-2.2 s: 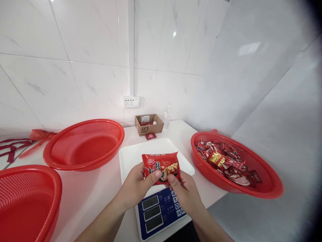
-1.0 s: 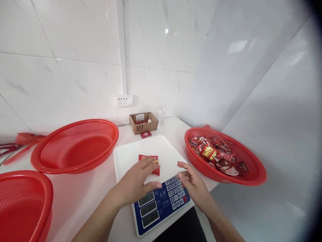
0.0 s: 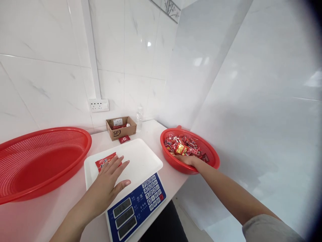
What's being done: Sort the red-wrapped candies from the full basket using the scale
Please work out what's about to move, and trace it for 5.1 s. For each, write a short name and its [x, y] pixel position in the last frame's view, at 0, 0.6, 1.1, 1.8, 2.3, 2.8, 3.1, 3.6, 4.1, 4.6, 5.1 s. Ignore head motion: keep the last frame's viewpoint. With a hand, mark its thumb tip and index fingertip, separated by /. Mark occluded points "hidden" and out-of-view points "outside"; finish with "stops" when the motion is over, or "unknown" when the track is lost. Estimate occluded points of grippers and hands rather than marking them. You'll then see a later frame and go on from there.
small orange-red candy: hidden hidden hidden [179, 149] [133, 162] [126, 170] stops
small orange-red candy: hidden hidden hidden hidden [148, 161] [138, 165] stops
red candy packet with black and white lettering: hidden hidden hidden [181, 143] [141, 150] [136, 145] [131, 157] stops
red candy packet with white circle: hidden hidden hidden hidden hidden hidden hidden hidden hidden [177, 155] [138, 160]
left hand: [127, 180]/[129, 162] [128, 180]/[130, 163] [129, 181]/[131, 164] [129, 183]/[130, 165] [126, 181]/[126, 171] [125, 189]/[127, 170] [119, 182]/[120, 163] [137, 198]/[135, 172] [133, 190]/[132, 172] [128, 188]/[129, 168] [123, 184]/[122, 165]
right hand: [173, 157]/[173, 159] [172, 154]/[168, 156] [173, 157]/[170, 153] [174, 146]/[177, 143] [132, 155]/[134, 153] [128, 147]/[127, 143] [130, 156]/[127, 140] [165, 148]/[162, 142] [172, 160]/[168, 157] [173, 152]/[171, 151] [132, 158]/[131, 155]

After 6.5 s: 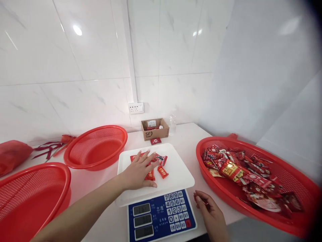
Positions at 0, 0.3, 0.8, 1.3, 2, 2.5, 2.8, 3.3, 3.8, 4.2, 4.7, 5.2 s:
large red snack packet: [137, 160] [140, 160] [140, 171] [142, 171] [147, 171] [147, 171] [147, 171] [143, 170] [122, 139] [111, 151] stops
small orange-red candy: [150, 175] [154, 169] [159, 160] [158, 158] [159, 157] [159, 157] [159, 157] [159, 157] [159, 157] [160, 160] [163, 164] hidden
small orange-red candy: [163, 172] [163, 172] [159, 163] [159, 165] [162, 162] [162, 162] [162, 162] [162, 162] [162, 162] [162, 163] [163, 165] hidden
red candy packet with black and white lettering: [161, 159] [161, 158] [156, 149] [153, 149] [150, 150] [117, 137] [94, 157] stops
red candy packet with white circle: [148, 177] [147, 183] [154, 176] [158, 171] [165, 169] [165, 169] [165, 169] [165, 169] [165, 169] [171, 172] [164, 166] hidden
left hand: [158, 187]/[161, 162] [168, 185]/[171, 167] [164, 168]/[163, 152] [158, 174]/[161, 159] [150, 153]/[152, 145] [118, 139]/[120, 132] [141, 158]/[140, 149] [145, 160]/[144, 153] [126, 139]/[125, 135] [175, 174]/[173, 161] [166, 166]/[161, 165] [116, 143]/[113, 144]
right hand: [196, 196]/[195, 193] [196, 197]/[194, 194] [195, 199]/[192, 195] [194, 199]/[192, 196] stops

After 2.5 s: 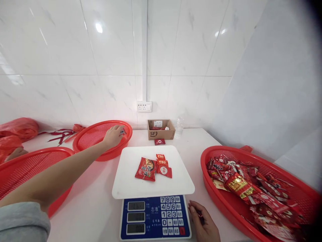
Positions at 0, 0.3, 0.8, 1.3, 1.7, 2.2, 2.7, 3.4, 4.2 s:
large red snack packet: [146, 169] [146, 169] [143, 168] [126, 134] [116, 145] stops
small orange-red candy: [160, 157] [160, 157] [160, 157] [160, 157] [162, 160] [163, 165] hidden hidden hidden
red candy packet with black and white lettering: [122, 132] [100, 148] stops
red candy packet with white circle: [165, 171] [165, 171] [165, 171] [165, 171] [170, 175] [164, 167] hidden hidden hidden
small red and white candy: hidden hidden hidden hidden hidden hidden hidden [171, 193] [152, 188]
left hand: [123, 134]/[125, 127] [142, 156]/[143, 146] [146, 158]/[146, 151] [130, 135]/[130, 131] [175, 177]/[174, 164] [166, 168]/[162, 166] [120, 137]/[117, 138] [166, 199]/[168, 203] [149, 191]/[147, 197]
right hand: [190, 207]/[188, 203] [190, 206]/[188, 203] [190, 207]/[188, 203] [189, 207]/[187, 203] [189, 207]/[187, 203] [189, 208]/[187, 203] [189, 207]/[188, 203] [178, 199]/[178, 180] [150, 194]/[150, 201]

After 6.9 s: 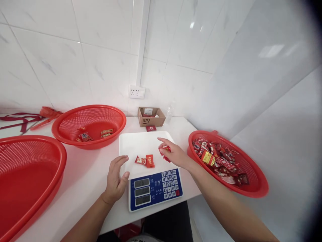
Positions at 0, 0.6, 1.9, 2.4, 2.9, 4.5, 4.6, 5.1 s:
small orange-red candy: hidden hidden hidden hidden hidden [201, 157] [201, 156] [180, 158]
right hand: [162, 150]/[157, 141] [158, 148]/[153, 140] [199, 161]/[195, 160] [199, 162]/[194, 162] unknown

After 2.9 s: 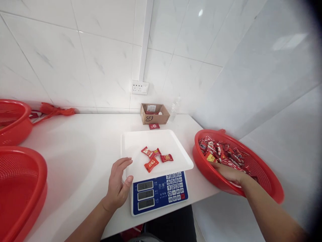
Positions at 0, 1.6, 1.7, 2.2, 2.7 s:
small dark red candy with white label: hidden hidden hidden [181, 149] [157, 149]
small orange-red candy: hidden [209, 159] [209, 158] [187, 161] [164, 162]

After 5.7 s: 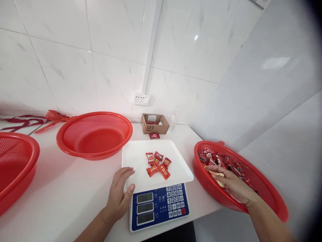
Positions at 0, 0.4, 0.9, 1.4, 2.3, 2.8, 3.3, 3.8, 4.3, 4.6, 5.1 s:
small red and white candy: [150, 157] [150, 157] [150, 157] [150, 157] [150, 157] [150, 157] [150, 157] [159, 157] [166, 157] [160, 151] [132, 129]
long gold packet with red characters: [217, 177] [201, 165] [148, 188] [129, 171] [158, 173] [158, 173] [158, 173] [158, 173] [155, 175] [150, 166] [129, 143]
empty red plastic basket: [95, 136] [95, 136] [95, 136] [95, 136] [95, 136] [102, 132] [104, 130] [107, 131] stops
left hand: [131, 183]/[134, 173] [131, 183]/[134, 173] [133, 183]/[135, 183] [124, 173]/[126, 177] [142, 179]/[143, 171] [125, 145]/[129, 141] [131, 140]/[132, 134] [162, 168]/[161, 156] [157, 154]/[149, 158] [151, 145]/[142, 150] [130, 126]/[123, 133]
right hand: [210, 174]/[206, 167] [208, 168]/[206, 163] [156, 188]/[150, 180] [178, 182]/[175, 174] [193, 189]/[190, 185] unknown

